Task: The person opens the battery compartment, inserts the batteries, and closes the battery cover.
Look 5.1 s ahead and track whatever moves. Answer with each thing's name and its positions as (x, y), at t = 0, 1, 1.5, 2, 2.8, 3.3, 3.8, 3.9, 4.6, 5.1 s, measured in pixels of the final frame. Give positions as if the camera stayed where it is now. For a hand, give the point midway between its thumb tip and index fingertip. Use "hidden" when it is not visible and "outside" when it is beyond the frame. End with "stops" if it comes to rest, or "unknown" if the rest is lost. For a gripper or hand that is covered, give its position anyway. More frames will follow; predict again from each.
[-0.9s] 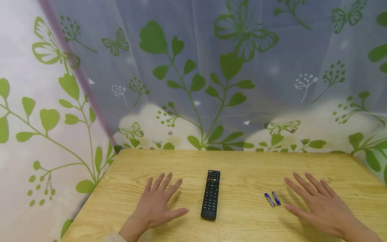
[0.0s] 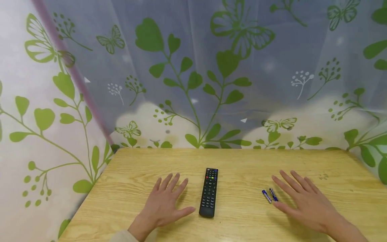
black remote control: (209, 192) (209, 192) (209, 192) (209, 192) (210, 193) (211, 193) (209, 192) (208, 192) (207, 177) (205, 173)
right hand: (270, 185) (249, 186) (237, 184) unknown

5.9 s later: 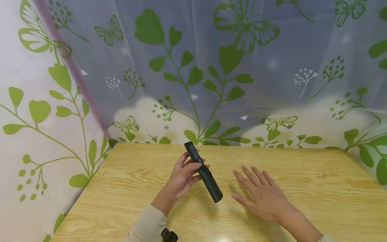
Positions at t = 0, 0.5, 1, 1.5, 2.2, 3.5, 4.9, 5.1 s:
black remote control: (204, 172) (192, 176) (193, 176) (195, 177) (197, 174) (199, 175) (200, 180) (200, 179)
black battery cover: (213, 190) (200, 193) (201, 193) (203, 195) (206, 192) (208, 195) (207, 199) (207, 199)

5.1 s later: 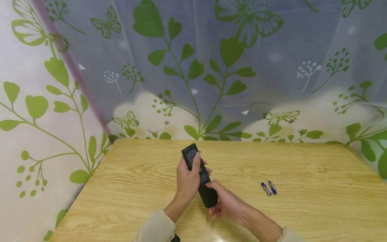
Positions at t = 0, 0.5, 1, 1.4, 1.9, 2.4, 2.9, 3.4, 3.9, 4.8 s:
black remote control: (201, 175) (197, 174) (198, 174) (198, 175) (199, 176) (197, 176) (196, 175) (194, 176) stops
black battery cover: (208, 194) (208, 190) (210, 190) (210, 190) (211, 191) (211, 187) (243, 173) (287, 170) (306, 181) (307, 185)
left hand: (200, 152) (194, 150) (194, 149) (194, 150) (196, 153) (194, 152) stops
right hand: (203, 184) (208, 178) (207, 182) (206, 183) (208, 187) (210, 184) (240, 171) (280, 167) (297, 174) (299, 181)

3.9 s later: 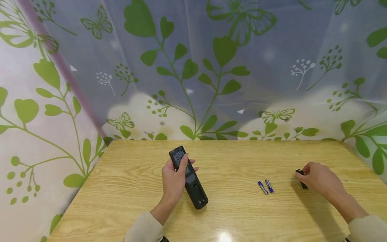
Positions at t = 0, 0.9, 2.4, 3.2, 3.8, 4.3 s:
right hand: (293, 172) (296, 179) (278, 168) (254, 178) (253, 183) (253, 185)

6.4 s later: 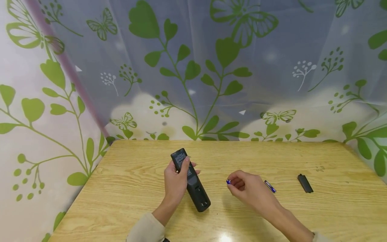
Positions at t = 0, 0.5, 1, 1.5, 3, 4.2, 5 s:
blue and silver battery: (229, 182) (210, 191) (204, 194) (204, 195) hidden (202, 193) (200, 195)
right hand: (226, 182) (207, 189) (202, 191) (202, 194) (203, 197) (204, 181) (209, 182)

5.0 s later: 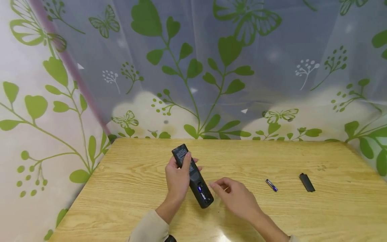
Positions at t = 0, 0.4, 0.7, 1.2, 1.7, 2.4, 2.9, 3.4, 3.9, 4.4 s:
blue and silver battery: (272, 185) (272, 185) (272, 185) (271, 184) (272, 184) (247, 184) (228, 192) (211, 199) stops
right hand: (211, 181) (244, 168) (264, 170) (268, 185) (269, 186) (246, 184) (229, 191) (212, 198) stops

